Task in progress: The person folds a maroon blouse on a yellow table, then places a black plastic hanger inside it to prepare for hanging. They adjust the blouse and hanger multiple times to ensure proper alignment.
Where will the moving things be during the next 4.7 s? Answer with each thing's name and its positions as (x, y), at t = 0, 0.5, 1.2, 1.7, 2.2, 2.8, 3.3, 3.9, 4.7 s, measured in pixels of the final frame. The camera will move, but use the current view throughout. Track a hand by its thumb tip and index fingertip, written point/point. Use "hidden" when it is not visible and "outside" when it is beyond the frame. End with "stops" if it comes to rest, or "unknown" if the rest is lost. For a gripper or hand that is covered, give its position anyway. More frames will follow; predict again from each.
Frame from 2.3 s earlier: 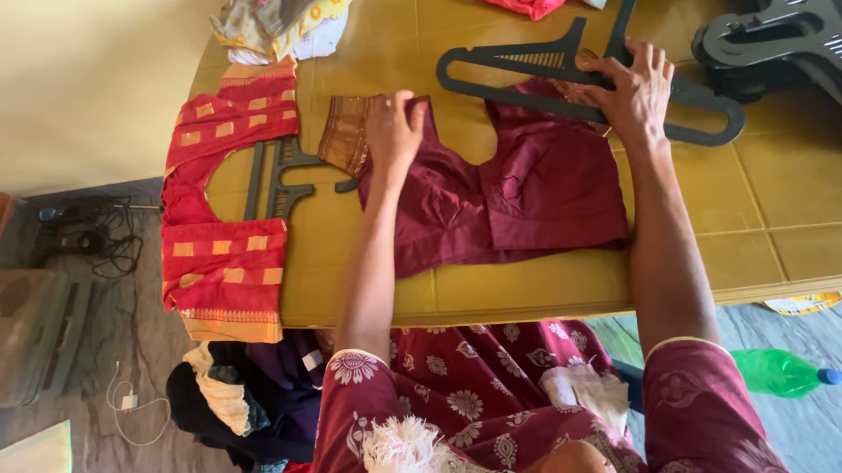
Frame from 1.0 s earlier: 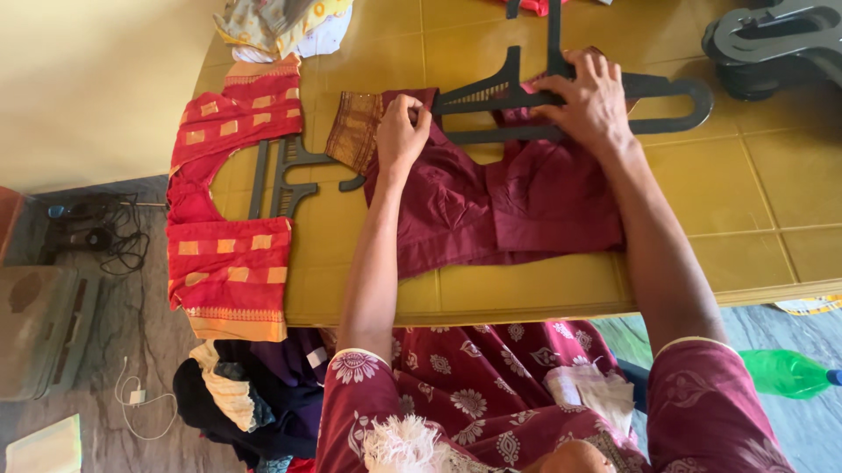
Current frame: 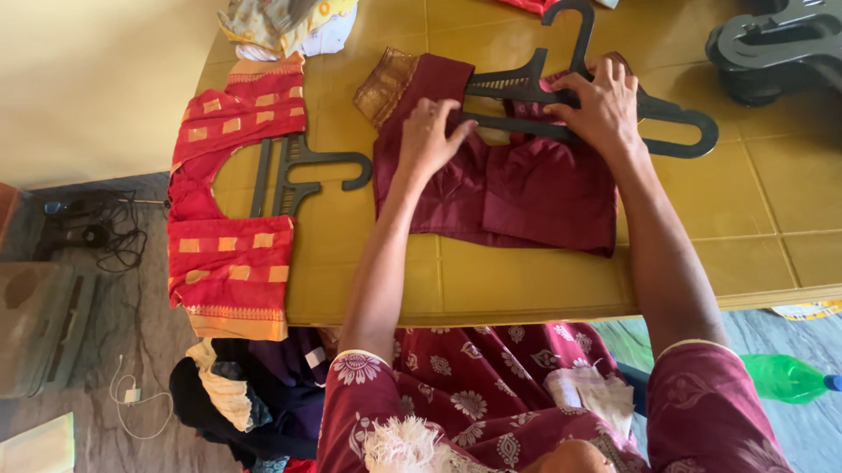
maroon blouse with gold cuffs: (489, 177) (498, 183) (503, 179) (506, 186) (488, 171) (503, 160) (506, 156) (509, 158) (509, 170)
black plastic hanger: (559, 95) (540, 105) (543, 80) (516, 82) (467, 45) (478, 81) (463, 83) (476, 102) (497, 99)
left hand: (471, 126)/(453, 107) (486, 138)/(484, 120) (418, 72)/(412, 61) (466, 100)/(449, 65) (419, 79)/(403, 68) (429, 96)/(419, 85) (412, 100)/(411, 84) (420, 114)/(424, 101) (443, 104)/(451, 85)
right hand: (546, 113)/(561, 87) (531, 117)/(540, 89) (533, 99)/(547, 69) (529, 94)/(531, 75) (507, 126)/(514, 110) (575, 93)/(593, 82) (609, 68)/(615, 73) (619, 55)/(627, 65) (570, 70)/(582, 71)

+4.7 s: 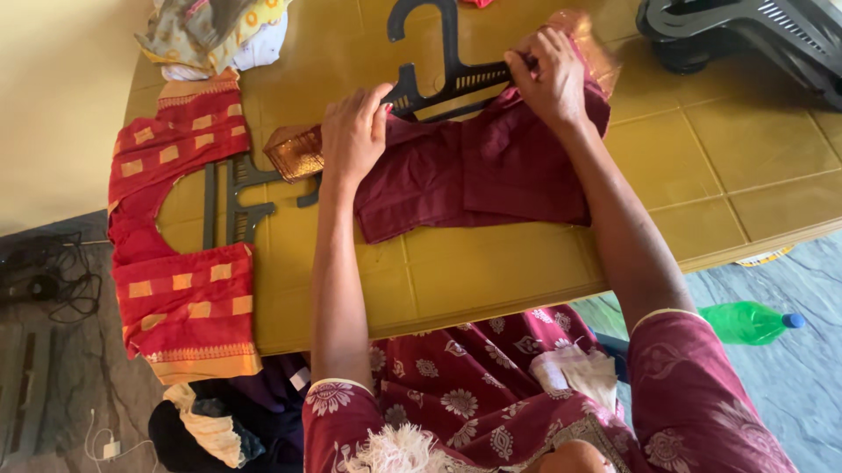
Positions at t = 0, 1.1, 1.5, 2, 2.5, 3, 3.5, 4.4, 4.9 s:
maroon blouse with gold cuffs: (463, 164) (472, 162) (472, 162) (487, 149) (474, 156) (471, 149) (438, 117) (415, 198) (424, 197)
black plastic hanger: (441, 92) (464, 104) (456, 112) (436, 84) (435, 80) (436, 86) (424, 68) (410, 118) (421, 118)
left hand: (385, 106)/(389, 85) (404, 116)/(414, 108) (393, 114)/(400, 107) (371, 103)/(364, 82) (382, 95)/(363, 58) (538, 216)/(554, 160) (411, 104)/(415, 88) (458, 161)/(464, 169) (438, 165)/(432, 122)
right hand: (509, 54)/(522, 54) (519, 88)/(514, 82) (534, 103)/(526, 80) (608, 7)/(605, 12) unknown

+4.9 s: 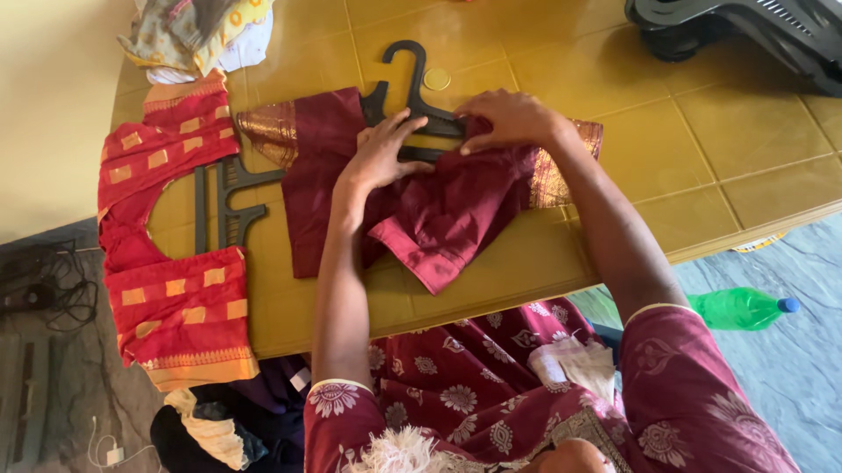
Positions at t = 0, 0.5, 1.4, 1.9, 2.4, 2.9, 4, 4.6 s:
maroon blouse with gold cuffs: (414, 200) (424, 193) (438, 149) (415, 100) (421, 46) (439, 109) (429, 56) (446, 80)
black plastic hanger: (408, 121) (418, 99) (415, 82) (427, 6) (419, 102) (427, 82) (441, 136) (446, 172)
left hand: (427, 168)/(420, 125) (449, 156)/(438, 105) (379, 97)/(363, 97) (337, 93)/(295, 72) (235, 136)/(246, 114) (319, 103)/(262, 70) (309, 155)/(306, 139) (344, 109)/(333, 101)
right hand: (464, 153)/(459, 116) (472, 98)/(467, 65) (515, 67)/(525, 29) (550, 22)/(549, 11) (533, 54)/(511, 59) (539, 84)/(543, 70) (561, 103)/(527, 93) (584, 89)/(590, 70)

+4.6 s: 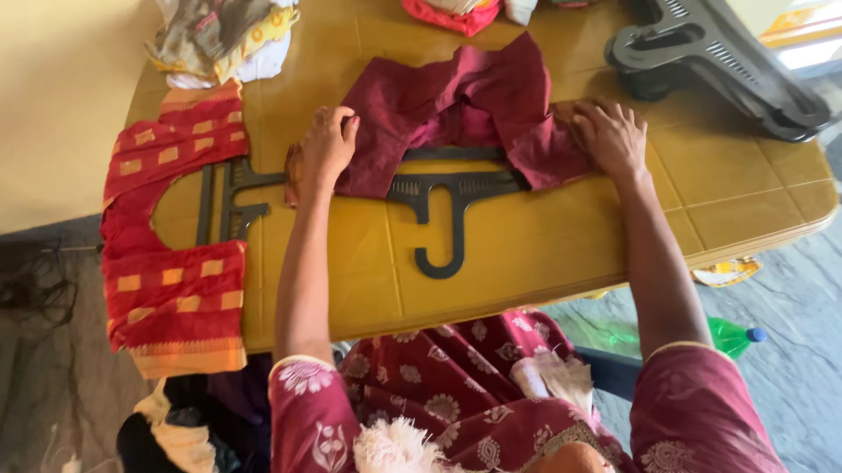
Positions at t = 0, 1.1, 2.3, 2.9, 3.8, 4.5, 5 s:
maroon blouse with gold cuffs: (454, 102) (441, 93) (441, 97) (446, 92) (416, 106) (431, 105) (437, 112)
black plastic hanger: (450, 181) (444, 170) (468, 180) (474, 176) (433, 183) (431, 187) (443, 177)
left hand: (357, 120)/(347, 112) (456, 171)/(452, 132) (483, 155)/(477, 139) (481, 140)/(481, 129) (374, 208)/(379, 177) (369, 192)/(366, 186) (378, 200)/(379, 195)
right hand: (577, 121)/(582, 105) (575, 133)/(575, 126) (521, 195)/(512, 192) (518, 173)/(514, 164) (462, 232)/(442, 206) (457, 245)/(439, 219) (472, 213)/(457, 193)

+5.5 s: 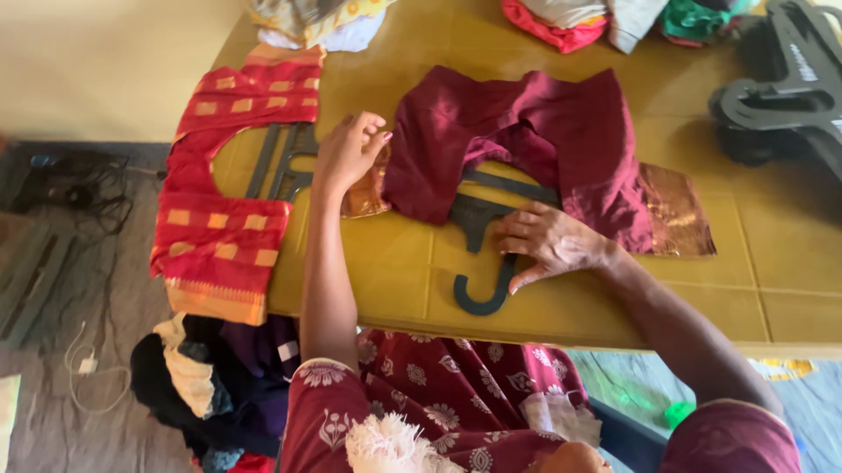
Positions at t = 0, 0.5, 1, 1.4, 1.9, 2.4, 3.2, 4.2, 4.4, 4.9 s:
maroon blouse with gold cuffs: (520, 125) (521, 113) (517, 114) (524, 117) (520, 113) (516, 129) (524, 132) (522, 139) stops
black plastic hanger: (500, 213) (525, 182) (533, 197) (519, 210) (509, 219) (503, 238) (513, 238) stops
left hand: (390, 136)/(380, 122) (364, 151)/(359, 130) (373, 141)/(368, 124) (471, 191)/(465, 152) (482, 193)/(481, 155) (456, 161)/(444, 146) (416, 106)/(408, 95) (473, 137)/(471, 112) (450, 125)/(447, 104) (434, 113)/(424, 90)
right hand: (514, 290)/(502, 246) (537, 207)/(519, 194) (544, 212)/(526, 216) (538, 233)/(511, 222) (520, 263)/(496, 235) (539, 265)/(508, 244) (585, 180)/(591, 165) (593, 179)/(595, 150) (598, 183)/(607, 147) (630, 158)/(643, 132)

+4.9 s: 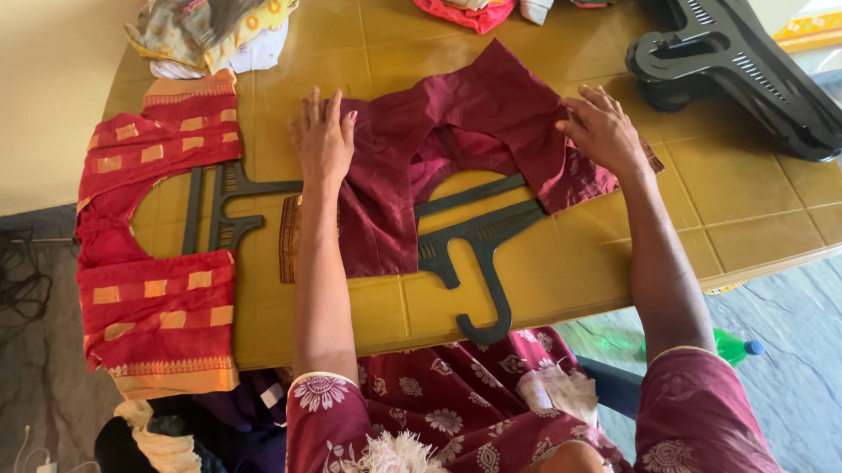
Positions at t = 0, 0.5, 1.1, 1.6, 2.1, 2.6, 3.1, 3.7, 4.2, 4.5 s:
maroon blouse with gold cuffs: (450, 134) (448, 131) (448, 131) (448, 132) (470, 133) (472, 140) (468, 155) (571, 251) (502, 276) (493, 271)
black plastic hanger: (464, 234) (464, 234) (464, 234) (464, 234) (473, 227) (477, 230) (474, 228) (588, 190) (589, 167) (575, 166)
left hand: (354, 116)/(337, 93) (348, 123)/(324, 103) (352, 113)/(345, 100) (477, 312)/(496, 246) (507, 344)/(514, 304) (483, 323)/(506, 309) (442, 257)/(454, 249) (389, 252)/(367, 172) (322, 235)/(329, 218) (317, 226)/(309, 207)
right hand: (558, 129)/(565, 100) (559, 140)/(562, 103) (616, 116)/(614, 100) (578, 128)/(576, 118) (544, 206)/(562, 199) (527, 226)/(538, 222) (535, 239)/(533, 209) (718, 154)/(719, 122) (697, 109)/(688, 93) (676, 117)/(668, 96)

